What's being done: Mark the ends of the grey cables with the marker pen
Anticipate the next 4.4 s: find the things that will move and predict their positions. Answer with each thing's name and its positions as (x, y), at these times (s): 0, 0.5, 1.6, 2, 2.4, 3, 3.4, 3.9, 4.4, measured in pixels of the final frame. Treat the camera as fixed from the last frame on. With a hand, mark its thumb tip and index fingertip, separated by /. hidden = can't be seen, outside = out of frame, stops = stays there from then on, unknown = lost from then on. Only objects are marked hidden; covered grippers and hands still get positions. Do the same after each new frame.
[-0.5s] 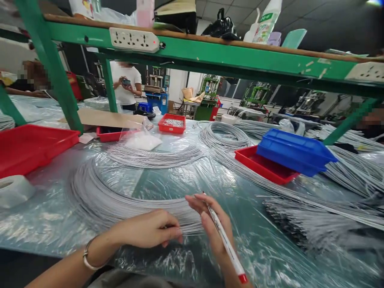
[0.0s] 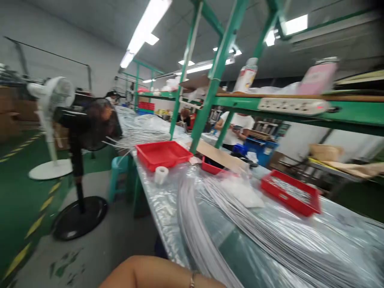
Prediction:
small bunch of grey cables: (222, 287) outside outside (229, 286) (231, 287) (227, 283) outside outside outside

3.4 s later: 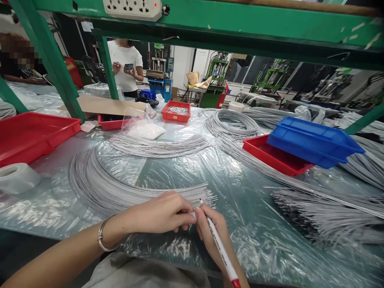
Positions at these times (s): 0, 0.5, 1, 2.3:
white marker pen with red end: (220, 246) (208, 257) (220, 262) (241, 284)
small bunch of grey cables: (120, 219) (123, 215) (128, 212) (128, 232)
left hand: (196, 219)/(187, 232) (196, 205)/(187, 216) (204, 212)/(193, 223) (206, 240)/(191, 246)
right hand: (195, 208)/(201, 231) (198, 216)/(203, 192) (204, 220)/(209, 197) (216, 237)/(211, 251)

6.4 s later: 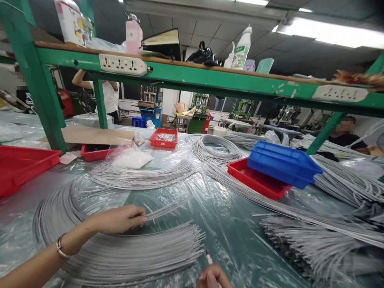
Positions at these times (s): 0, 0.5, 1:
small bunch of grey cables: (90, 224) (107, 223) (120, 222)

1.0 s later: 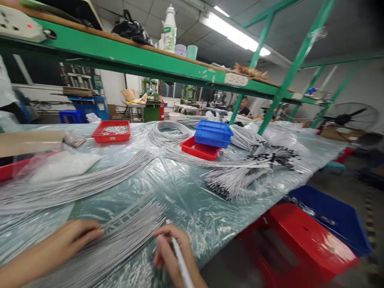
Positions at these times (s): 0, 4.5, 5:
small bunch of grey cables: (63, 244) outside outside
left hand: (101, 229)/(100, 234) (128, 259)/(129, 264) (115, 276)/(111, 273)

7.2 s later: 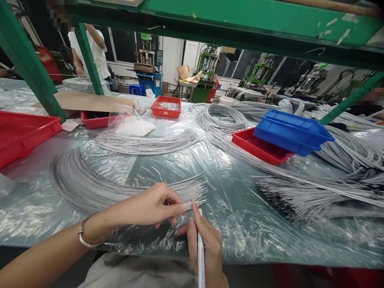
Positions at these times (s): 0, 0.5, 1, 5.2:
white marker pen with red end: (201, 254) (231, 270) (227, 267) (213, 236)
small bunch of grey cables: (111, 218) (114, 228) (116, 228) (131, 212)
left hand: (190, 210)/(176, 223) (189, 233)/(174, 241) (190, 233)/(177, 242) (167, 204)/(152, 216)
right hand: (191, 219)/(195, 198) (206, 228)/(202, 235) (204, 229)/(201, 248) (194, 215)/(183, 199)

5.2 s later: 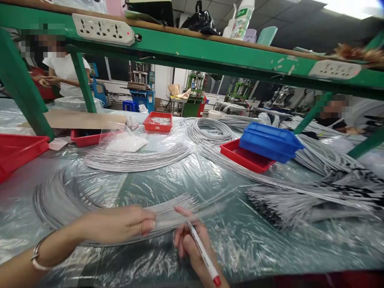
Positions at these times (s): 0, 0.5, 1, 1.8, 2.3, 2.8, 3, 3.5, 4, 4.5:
white marker pen with red end: (203, 252) (252, 240) (241, 245) (223, 253) (210, 259) (206, 258) (214, 256) (195, 267) (205, 262) hidden
small bunch of grey cables: (120, 234) (126, 219) (112, 242) (100, 249) (100, 249) (104, 248) (106, 246) (101, 243) (102, 243) hidden
right hand: (183, 230)/(174, 215) (233, 203)/(225, 222) unknown

